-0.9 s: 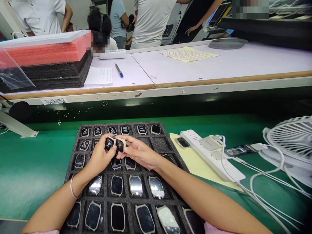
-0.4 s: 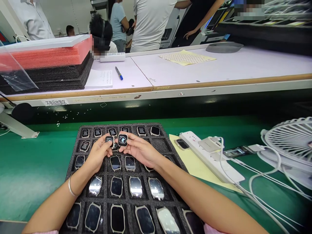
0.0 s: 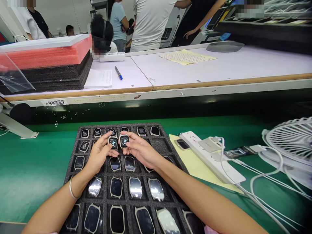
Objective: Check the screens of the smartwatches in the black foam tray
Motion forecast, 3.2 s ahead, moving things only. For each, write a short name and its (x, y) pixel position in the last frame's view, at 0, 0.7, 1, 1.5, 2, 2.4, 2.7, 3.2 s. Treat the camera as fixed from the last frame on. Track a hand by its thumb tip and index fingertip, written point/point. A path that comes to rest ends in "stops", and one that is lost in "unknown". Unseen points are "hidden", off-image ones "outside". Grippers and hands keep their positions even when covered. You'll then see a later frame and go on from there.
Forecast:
left hand: (114, 143)/(112, 133) (115, 145)/(112, 139) stops

